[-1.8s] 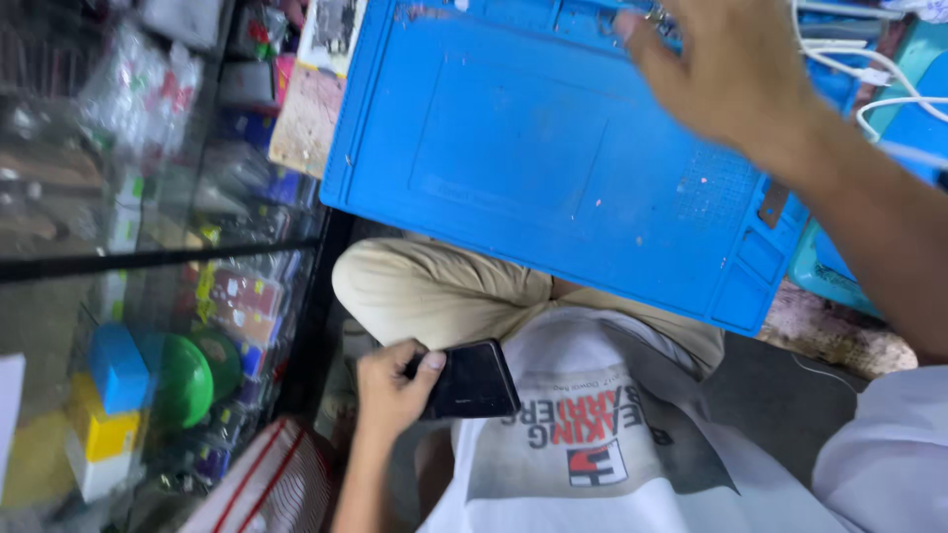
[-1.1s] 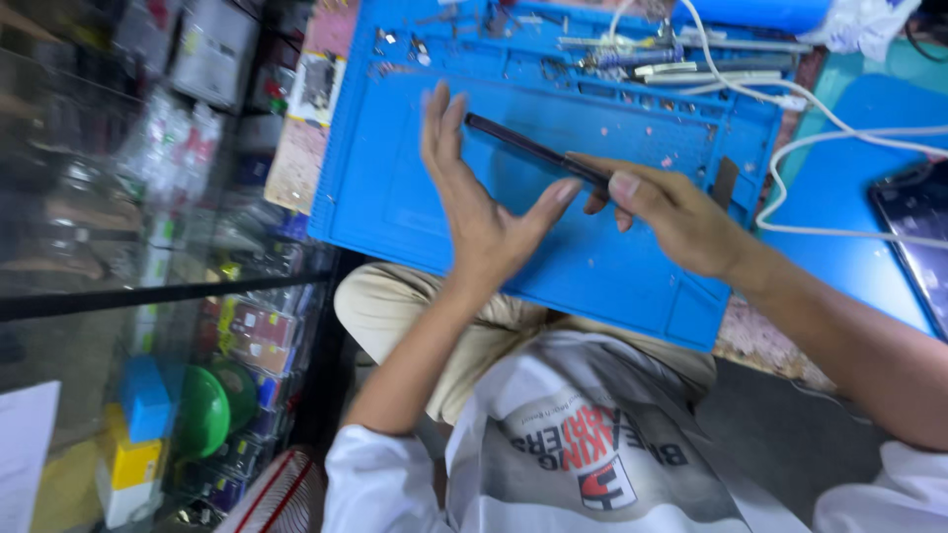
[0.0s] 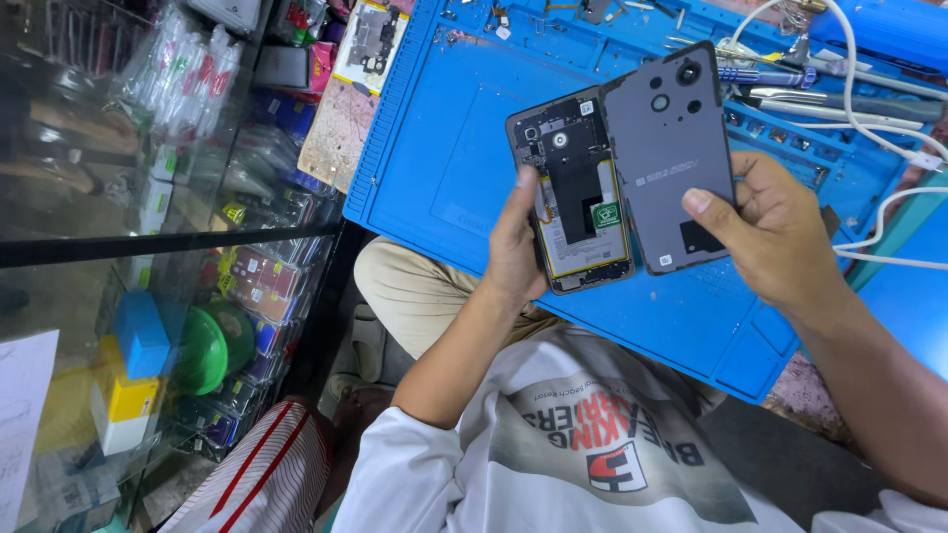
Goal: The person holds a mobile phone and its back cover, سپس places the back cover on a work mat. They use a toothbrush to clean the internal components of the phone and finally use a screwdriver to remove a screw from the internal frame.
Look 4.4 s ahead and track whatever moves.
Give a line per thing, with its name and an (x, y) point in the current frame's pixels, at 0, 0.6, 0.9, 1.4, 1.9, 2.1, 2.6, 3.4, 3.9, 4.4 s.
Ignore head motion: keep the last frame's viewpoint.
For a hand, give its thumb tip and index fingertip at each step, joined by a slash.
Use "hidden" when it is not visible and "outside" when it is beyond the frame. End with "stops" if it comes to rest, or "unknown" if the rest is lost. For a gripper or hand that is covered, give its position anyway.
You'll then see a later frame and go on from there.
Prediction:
opened phone with exposed battery: (572, 192) (569, 198) (496, 236) (479, 247) (663, 224) (662, 214) (749, 208) (691, 320) (666, 250) (676, 227)
gray phone back cover: (673, 157) (666, 164) (714, 126) (588, 170) (588, 170) (588, 170) (588, 170) (588, 170) (564, 193) (508, 137)
bubble wrap pouch: hidden hidden hidden hidden hidden hidden hidden (609, 195) (684, 181) (684, 181)
left hand: (525, 172)/(584, 156) (555, 186)/(594, 161) (467, 215)/(510, 191) (431, 229)/(470, 201) (606, 224)/(620, 202) (612, 227)/(618, 190) outside (536, 156)/(538, 138) (517, 217)/(557, 125) (507, 186)/(482, 86)
right hand: (699, 196)/(695, 165) (703, 188)/(702, 163) (721, 156)/(725, 125) (700, 77)/(690, 38) (770, 140)/(828, 53) (663, 288)/(706, 142) (722, 256)/(799, 132) (682, 324)/(736, 266) (673, 307)/(697, 195) (666, 290)/(710, 184)

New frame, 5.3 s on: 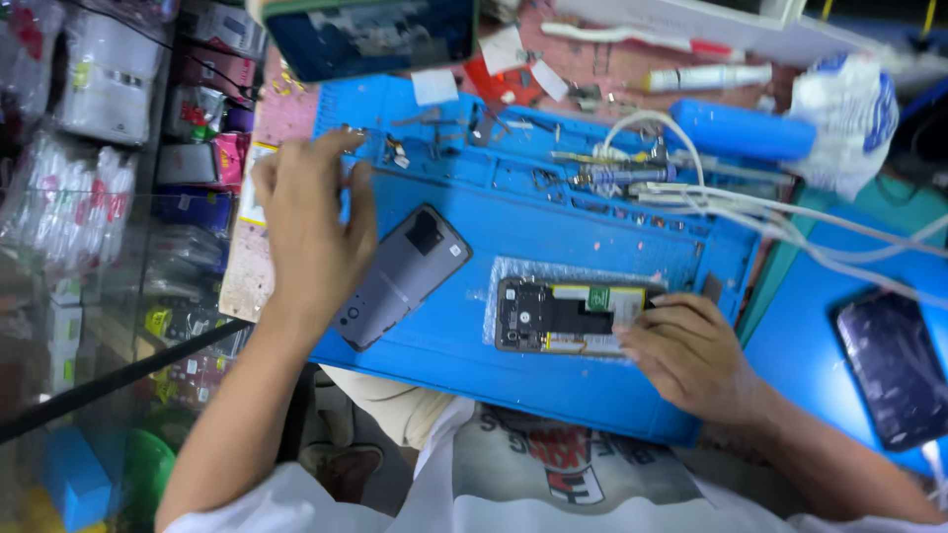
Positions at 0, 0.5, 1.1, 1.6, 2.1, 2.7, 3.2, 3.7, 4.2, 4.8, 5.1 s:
opened phone with exposed battery: (578, 318) (588, 326) (588, 326) (588, 326) (588, 326) (588, 326) (588, 326) (588, 326) (547, 323) (551, 322) (540, 336)
blue precision screwdriver: (622, 175) (622, 175) (622, 175) (622, 175) (622, 175) (622, 175) (622, 175) (592, 194) (557, 215) (599, 246) (645, 288)
white charging cable: (726, 210) (726, 210) (709, 221) (727, 133) (525, 37) (517, 30) (511, 42) (753, 215) stops
green-cased phone playing video: (373, 33) (373, 33) (373, 33) (373, 33) (394, 48) (398, 35) (405, 48) (372, 60) stops
left hand: (360, 173)/(351, 135) (294, 392)/(242, 387) (410, 343)/(417, 322) (280, 101)/(240, 74) (292, 6)/(292, 8) (288, 4)/(295, 16) (295, 20)/(300, 36) (288, 98)/(269, 80) (499, 383)/(490, 300) (505, 375)/(499, 283) (501, 393)/(473, 294)
right hand: (635, 350)/(626, 330) (700, 288)/(723, 240) (756, 244)/(767, 229) (792, 159)/(785, 160) (547, 42)/(546, 47) (526, 32)/(529, 25) (520, 43)/(519, 40) (606, 187)/(610, 167) (587, 235)/(593, 221) (583, 251)/(613, 234) (623, 289)/(660, 277)

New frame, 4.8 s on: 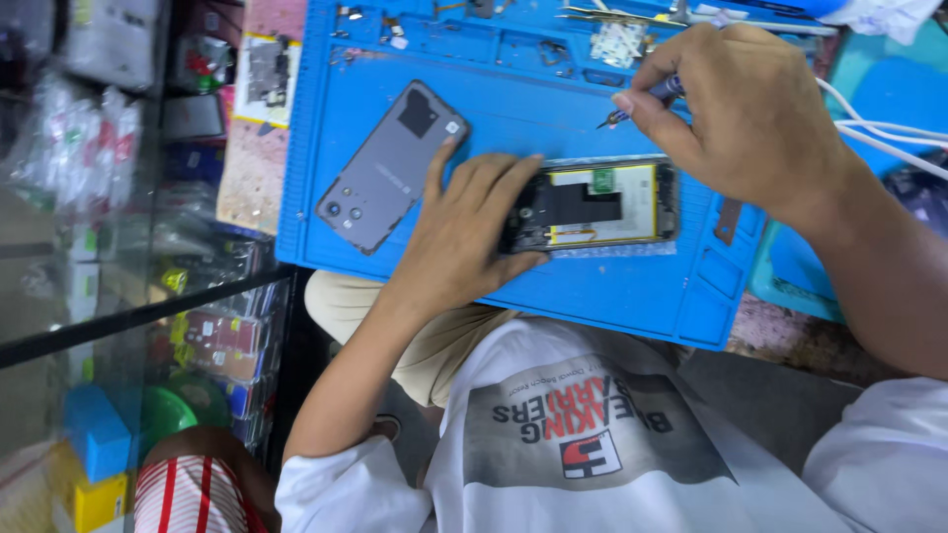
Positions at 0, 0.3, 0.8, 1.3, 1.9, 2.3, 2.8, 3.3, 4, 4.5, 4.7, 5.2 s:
opened phone with exposed battery: (590, 204) (580, 218) (570, 217) (564, 222) (568, 217) (566, 215) (552, 222) (555, 208) (567, 200) (572, 204) (585, 203) (597, 207)
blue precision screwdriver: (649, 99) (702, 142) (694, 151) (690, 156) (692, 156) (697, 142) (653, 163) (624, 158) hidden hidden hidden (674, 139)
left hand: (541, 265)/(535, 157) (538, 284)/(506, 173) (528, 288)/(490, 179) (524, 288)/(485, 183) (524, 288)/(484, 185) (521, 287)/(484, 185) (513, 286)/(488, 195) (544, 261)/(534, 174) (546, 255)/(505, 161) (549, 258)/(512, 171) (557, 259)/(523, 170) (594, 192)/(602, 158)
right hand: (631, 106)/(667, 78) (675, 147)/(721, 124) (668, 161)/(701, 145) (671, 174)/(686, 148) (662, 175)/(700, 162) (675, 168)/(696, 137) (645, 180)/(637, 130) (624, 161)/(621, 128) (613, 147)/(631, 111) (636, 145)/(639, 107) (639, 135)/(645, 96) (666, 134)/(672, 107)

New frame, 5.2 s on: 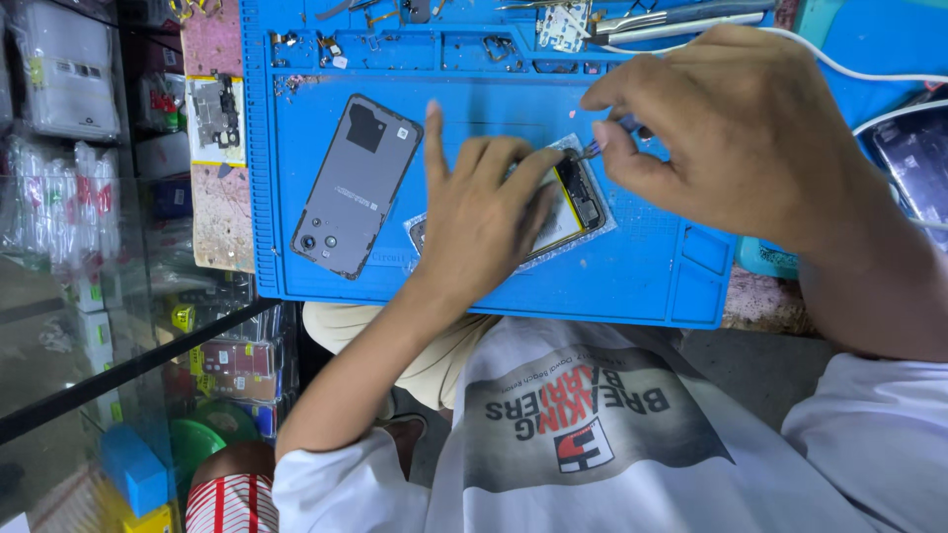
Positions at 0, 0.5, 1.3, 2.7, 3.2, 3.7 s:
opened phone with exposed battery: (545, 215) (438, 244) (438, 244) (503, 240) (476, 214) (476, 214)
blue precision screwdriver: (615, 133) (626, 133) (625, 121) (637, 110) stops
left hand: (552, 189)/(554, 153) (581, 174)/(567, 176) (570, 152)/(552, 151) (551, 136)/(542, 127) (525, 104)/(513, 93) unknown
right hand: (606, 128)/(606, 100) (611, 121)/(613, 90) (613, 101)/(615, 67) (620, 94)/(621, 61) (617, 97)/(620, 61) (621, 117)/(626, 83)

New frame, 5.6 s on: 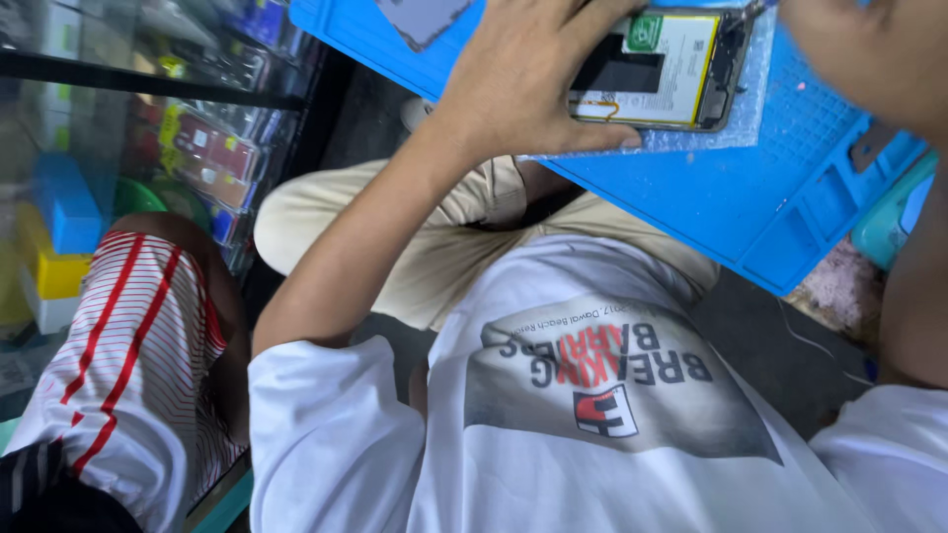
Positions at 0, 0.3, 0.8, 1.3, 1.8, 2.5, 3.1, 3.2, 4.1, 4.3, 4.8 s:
opened phone with exposed battery: (630, 67) (628, 83) (636, 98) (650, 106) (660, 98) (663, 99) (686, 92) (688, 91) (681, 90) (678, 82) (664, 77)
blue precision screwdriver: (758, 7) outside (794, 8) (793, 27) (793, 49) (843, 31) (879, 39) (870, 46) (817, 51) (815, 44) (785, 43)
left hand: (617, 140)/outside (624, 152)/(640, 15) (630, 162)/(640, 21) (631, 185)/(652, 19) (641, 182)/(659, 23) (655, 179)/(693, 26) (681, 176)/(694, 24) (681, 171)/(693, 24) (685, 173)/(692, 16) (685, 169)/(690, 12) (677, 161)/(680, 2)
right hand: (771, 14)/outside outside (778, 9)/outside (766, 64)/(780, 5) (793, 59)/outside (817, 42)/(877, 22) (875, 50)/(944, 37) (854, 70)/(922, 59) (822, 82)/(860, 60) (816, 85)/(860, 63) (793, 59)/(826, 17)

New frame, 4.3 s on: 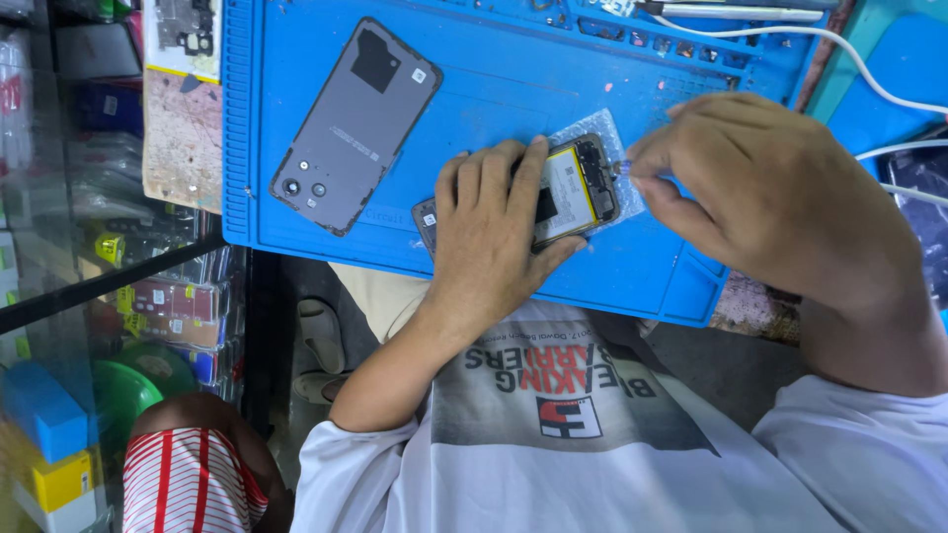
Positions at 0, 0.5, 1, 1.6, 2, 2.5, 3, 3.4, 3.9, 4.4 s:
opened phone with exposed battery: (545, 195) (537, 195) (528, 201) (527, 203) (521, 202) (520, 213) (518, 206) (519, 206) (523, 205) (510, 210)
blue precision screwdriver: (628, 167) (611, 163) (623, 151) (620, 177) (621, 171) (623, 183) (619, 183) (608, 193) (603, 194) (574, 210)
left hand: (580, 251)/(537, 141) (571, 248)/(527, 136) (565, 252)/(521, 145) (542, 264)/(517, 157) (540, 257)/(508, 159) (540, 268)/(509, 172) stops
right hand: (642, 194)/(663, 180) (621, 173)/(631, 142) (628, 146)/(623, 99) (626, 169)/(623, 135) (634, 171)/(628, 135) (623, 191)/(618, 154) (638, 197)/(654, 182) (624, 204)/(646, 191) (609, 200)/(641, 186) (581, 214)/(557, 170)

